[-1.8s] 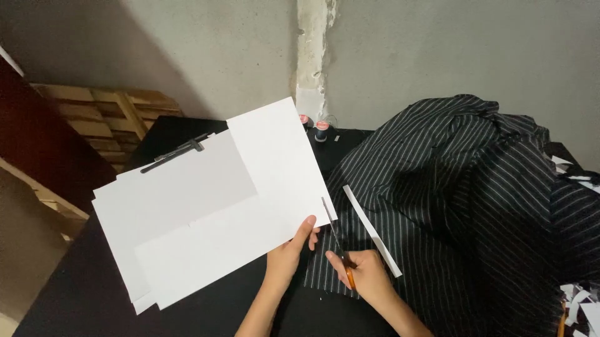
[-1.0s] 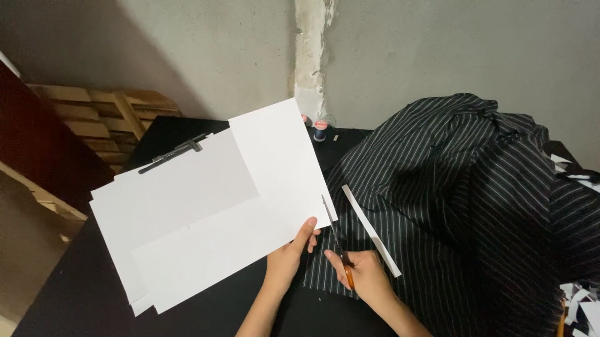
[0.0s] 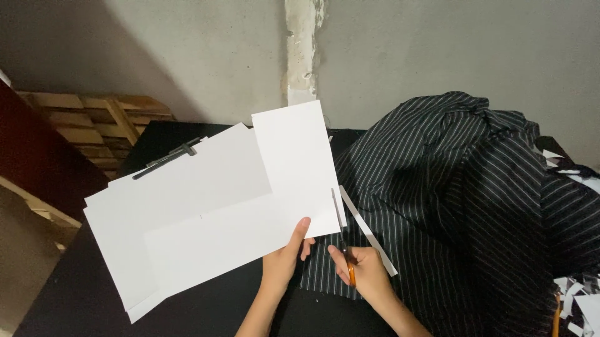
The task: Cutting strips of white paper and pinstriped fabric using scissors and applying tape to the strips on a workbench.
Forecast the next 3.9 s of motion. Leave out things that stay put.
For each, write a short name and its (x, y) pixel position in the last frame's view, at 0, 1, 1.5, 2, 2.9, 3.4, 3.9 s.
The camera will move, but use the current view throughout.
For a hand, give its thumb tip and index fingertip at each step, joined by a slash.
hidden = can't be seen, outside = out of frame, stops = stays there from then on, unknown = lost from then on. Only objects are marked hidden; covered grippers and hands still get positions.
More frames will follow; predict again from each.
orange-handled scissors: (344, 243) (350, 240) (350, 239) (354, 240) (358, 238) (365, 234) (368, 233)
L-shaped white paper sheet: (279, 206) (289, 209) (291, 210) (297, 210) (303, 213) (311, 216) (314, 218)
left hand: (307, 221)/(312, 249) (317, 224)/(318, 257) (317, 225)/(319, 257) (322, 228)/(322, 259) (326, 231)/(322, 262) (332, 236)/(320, 266) (336, 238)/(325, 266)
right hand: (329, 248)/(346, 280) (332, 244)/(350, 278) (334, 244)/(350, 275) (336, 247)/(345, 272) (344, 249)/(352, 273) (351, 246)/(354, 266) (353, 241)/(359, 270)

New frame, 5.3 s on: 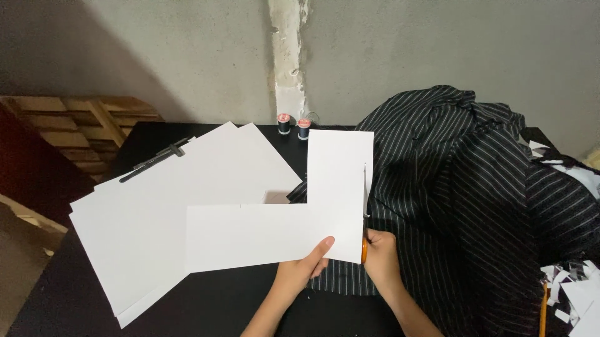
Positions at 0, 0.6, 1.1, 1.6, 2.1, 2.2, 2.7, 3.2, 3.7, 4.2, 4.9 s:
orange-handled scissors: (365, 221) (377, 216) (375, 216) (387, 209) (391, 207) (392, 207) (478, 204) (486, 215) (459, 213) (345, 240) (212, 213)
L-shaped white paper sheet: (311, 219) (320, 223) (319, 223) (326, 227) (329, 229) (330, 229) (162, 242) stops
white paper strip: (360, 229) (360, 229) (360, 229) (360, 229) (360, 229) (360, 229) (360, 229) (360, 229) (360, 235) (223, 255) (198, 241)
white paper strip: hidden hidden hidden hidden (401, 179) (401, 179) (384, 217) (384, 200) (345, 205) (190, 205) (167, 212)
left hand: (331, 239)/(316, 269) (340, 246)/(323, 278) (340, 245)/(319, 278) (345, 251)/(325, 279) (347, 253)/(333, 275) (348, 252)/(335, 275) (265, 212)/(308, 224) (381, 225)/(372, 218) (352, 215)/(341, 211) (202, 218)/(210, 217) (182, 228)/(177, 217)
right hand: (349, 234)/(344, 244) (357, 229)/(350, 230) (359, 229)/(356, 246) (373, 227)/(370, 240) (375, 226)/(376, 241) (377, 228)/(382, 241) (462, 194)/(431, 204) (460, 200)/(442, 206) (427, 205)/(423, 210) (325, 242)/(334, 228) (218, 229)/(234, 210)

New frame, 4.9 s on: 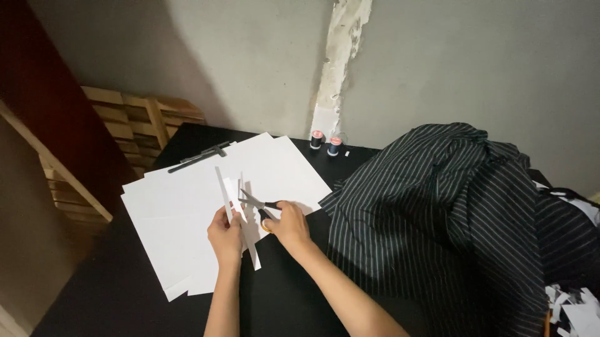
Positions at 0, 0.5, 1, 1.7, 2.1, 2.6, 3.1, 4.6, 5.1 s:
white paper strip: (246, 229) (278, 253) stops
white paper strip: (226, 198) (245, 230) (245, 230) (245, 230) (245, 230) (245, 230) (245, 230) hidden hidden
black pinstriped fabric: (441, 225) (441, 225) (441, 225) (458, 224) (474, 144) (445, 220) (448, 225) (451, 207) (454, 236)
left hand: (236, 215)/(230, 205) (431, 333)/(437, 309) outside (353, 263)/(343, 261) (411, 67)/(407, 69) (357, 288)/(343, 288) (370, 290)/(360, 262) (469, 256)/(482, 226) (283, 214)/(276, 208)
right hand: (264, 221)/(277, 207) (313, 200)/(315, 185) (375, 278)/(370, 257) (461, 300)/(461, 287) (569, 93)/(560, 95) (513, 332)/(478, 288) outside/(547, 284) (520, 238)/(522, 233) (566, 256)/(568, 236)

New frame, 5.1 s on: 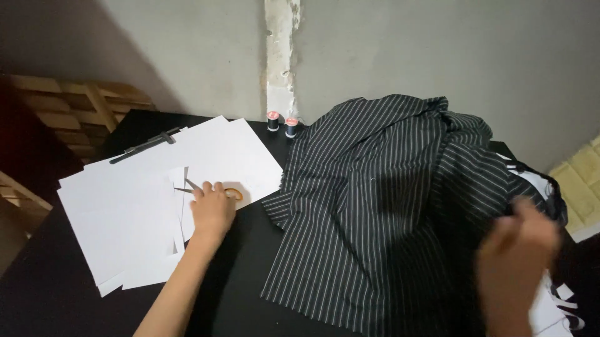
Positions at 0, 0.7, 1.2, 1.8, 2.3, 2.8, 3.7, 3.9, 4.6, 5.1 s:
orange-handled scissors: (203, 193) (201, 199) (300, 225) (297, 202) (267, 237) (287, 195) (278, 234) (254, 223) (319, 286) (339, 277)
black pinstriped fabric: (394, 211) (404, 208) (407, 208) (412, 200) (416, 216) (419, 212) (410, 216) (409, 209) (408, 216) (408, 216)
left hand: (226, 197)/(221, 192) (225, 208)/(197, 183) (325, 231)/(299, 234) (310, 207)/(302, 205) (292, 243)/(275, 238) (287, 190)/(289, 187) (314, 251)/(293, 213) (272, 194)/(274, 206) (313, 249)/(336, 263) (340, 250)/(351, 238)
right hand: (495, 225)/(499, 205) (393, 307)/(386, 266) (355, 233)/(356, 237) (379, 258)/(399, 240) (405, 246)/(417, 239) (382, 247)/(378, 227) (354, 214)/(362, 193) (352, 198)/(361, 184) (340, 313)/(344, 302) (344, 313)/(346, 298)

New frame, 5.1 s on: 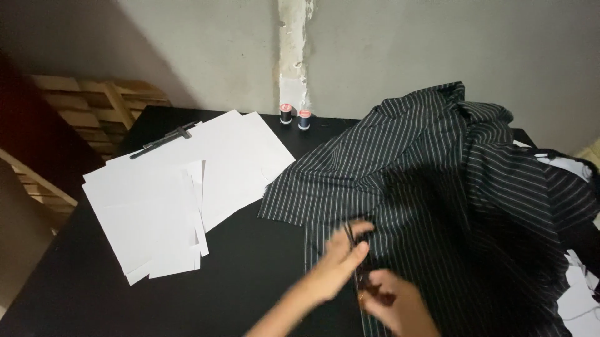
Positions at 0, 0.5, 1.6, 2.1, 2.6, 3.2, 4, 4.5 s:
orange-handled scissors: (359, 264) (441, 238) (448, 248) (404, 289) (364, 325) (377, 318) (338, 298) (339, 298)
black pinstriped fabric: (429, 204) (443, 207) (447, 210) (448, 221) stops
left hand: (361, 236)/(370, 225) (400, 286)/(387, 249) (335, 233)/(323, 238) (333, 258)/(323, 270) (327, 257)/(322, 265) (345, 257)/(333, 263) (323, 255)/(319, 258) (323, 255)/(322, 258)
right hand: (363, 299)/(365, 285) (435, 249)/(413, 249) (453, 260)/(416, 263) unknown

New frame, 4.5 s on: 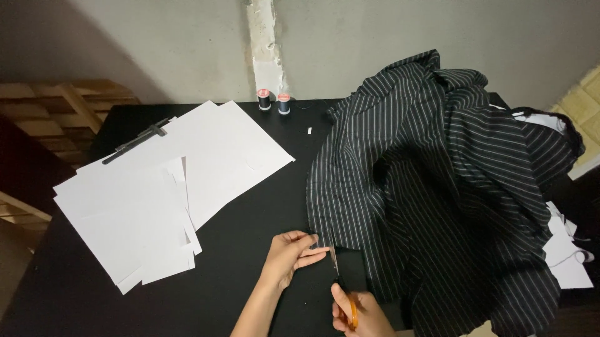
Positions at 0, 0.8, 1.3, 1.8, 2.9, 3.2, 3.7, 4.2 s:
orange-handled scissors: (338, 276) (338, 279) (339, 269) (336, 259) (335, 252) (333, 244) (334, 245) (333, 233)
right hand: (332, 285)/(335, 315) (329, 289)/(340, 318) (336, 273)/(337, 311) (330, 264)/(335, 297) (329, 255)/(332, 290) (328, 247)/(330, 280) (324, 251)/(335, 279) (326, 237)/(332, 268)

